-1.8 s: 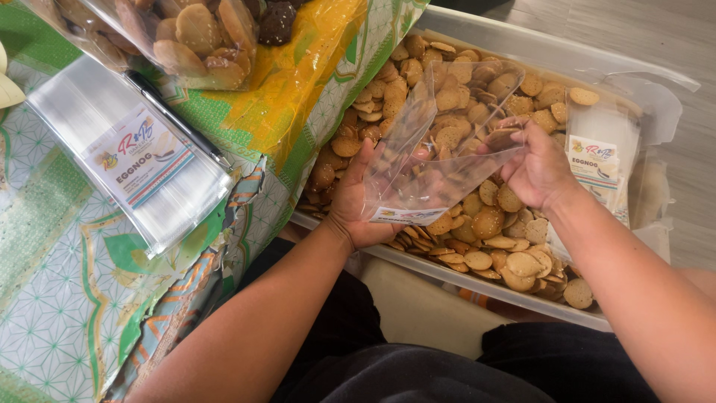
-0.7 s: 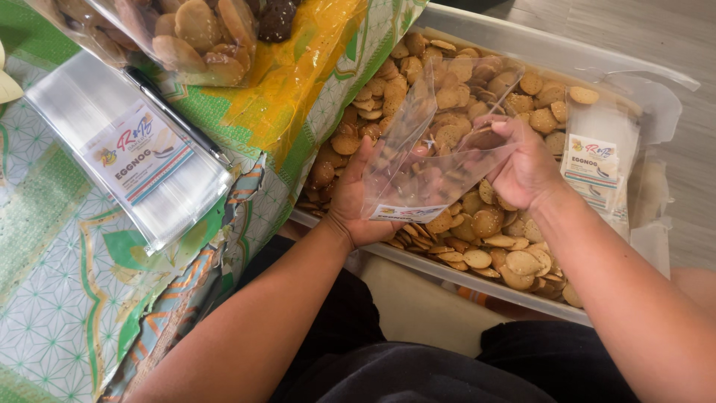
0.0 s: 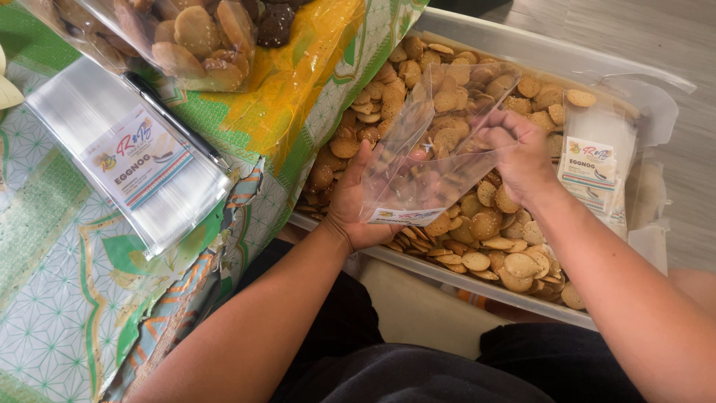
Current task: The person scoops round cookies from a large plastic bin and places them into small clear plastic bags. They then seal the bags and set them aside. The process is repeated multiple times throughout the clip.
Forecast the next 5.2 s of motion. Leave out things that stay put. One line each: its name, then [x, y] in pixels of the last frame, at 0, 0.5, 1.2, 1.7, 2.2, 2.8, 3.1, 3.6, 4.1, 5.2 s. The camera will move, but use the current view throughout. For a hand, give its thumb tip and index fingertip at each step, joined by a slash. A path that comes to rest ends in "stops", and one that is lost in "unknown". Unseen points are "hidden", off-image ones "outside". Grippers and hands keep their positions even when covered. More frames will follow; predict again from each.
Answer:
clear plastic bag with label: [428, 151] [425, 151] [499, 217] [455, 242] [461, 243] [454, 122] [425, 124] [445, 182] [429, 133] [433, 119]
left hand: [362, 141]/[418, 154] [362, 141]/[411, 145] [445, 146]/[461, 164] [468, 168]/[460, 180] [466, 172]/[456, 189] [374, 107]/[424, 132] [346, 124]/[406, 138] [394, 140]/[443, 165] [361, 129]/[421, 142] [349, 126]/[414, 133]
right hand: [479, 133]/[476, 119] [474, 145]/[468, 118] [461, 154]/[457, 131] [462, 139]/[448, 138] [454, 139]/[445, 140] [499, 204]/[491, 157] [497, 179]/[492, 155] [487, 131]/[505, 147] [418, 173]/[418, 148] unknown

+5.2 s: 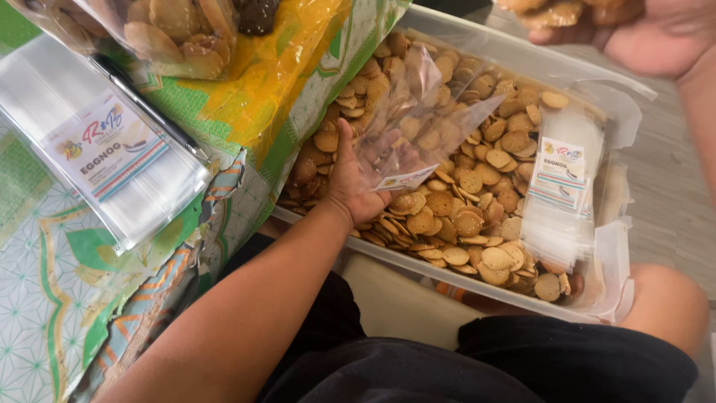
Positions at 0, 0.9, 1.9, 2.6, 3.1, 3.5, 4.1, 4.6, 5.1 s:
clear plastic bag with label: [416, 125] [441, 130] [420, 138] [426, 135] [437, 128] [439, 104] [420, 141] [417, 133] [420, 128]
handful of round cookies: hidden [414, 158] [390, 165] [398, 160] [406, 151] hidden hidden hidden hidden
handful of round cookies: hidden hidden [458, 179] [478, 67] [490, 35] [432, 113] hidden hidden hidden
handful of round cookies: hidden hidden hidden hidden hidden hidden hidden [448, 183] [516, 39]
left hand: [336, 126]/[397, 138] [367, 115]/[427, 121] [342, 123]/[404, 133] [344, 122]/[413, 132] [354, 112]/[429, 124] [357, 98]/[432, 109] [369, 123]/[422, 132] [341, 121]/[403, 127] [335, 125]/[400, 122]

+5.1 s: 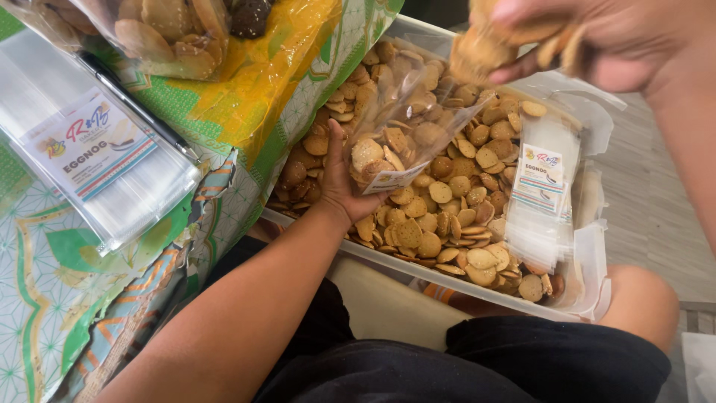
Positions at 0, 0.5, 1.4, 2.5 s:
clear plastic bag with label: [408, 129] [421, 114] [522, 107] [525, 112]
handful of round cookies: [509, 45] [426, 101] hidden hidden
left hand: [324, 121]/[388, 121] [340, 106]/[405, 111] [414, 70]/[461, 73] [398, 79]/[482, 100]
right hand: [498, 14]/[488, 19] outside/[486, 0] [521, 114]/[507, 88] [516, 119]/[496, 83]

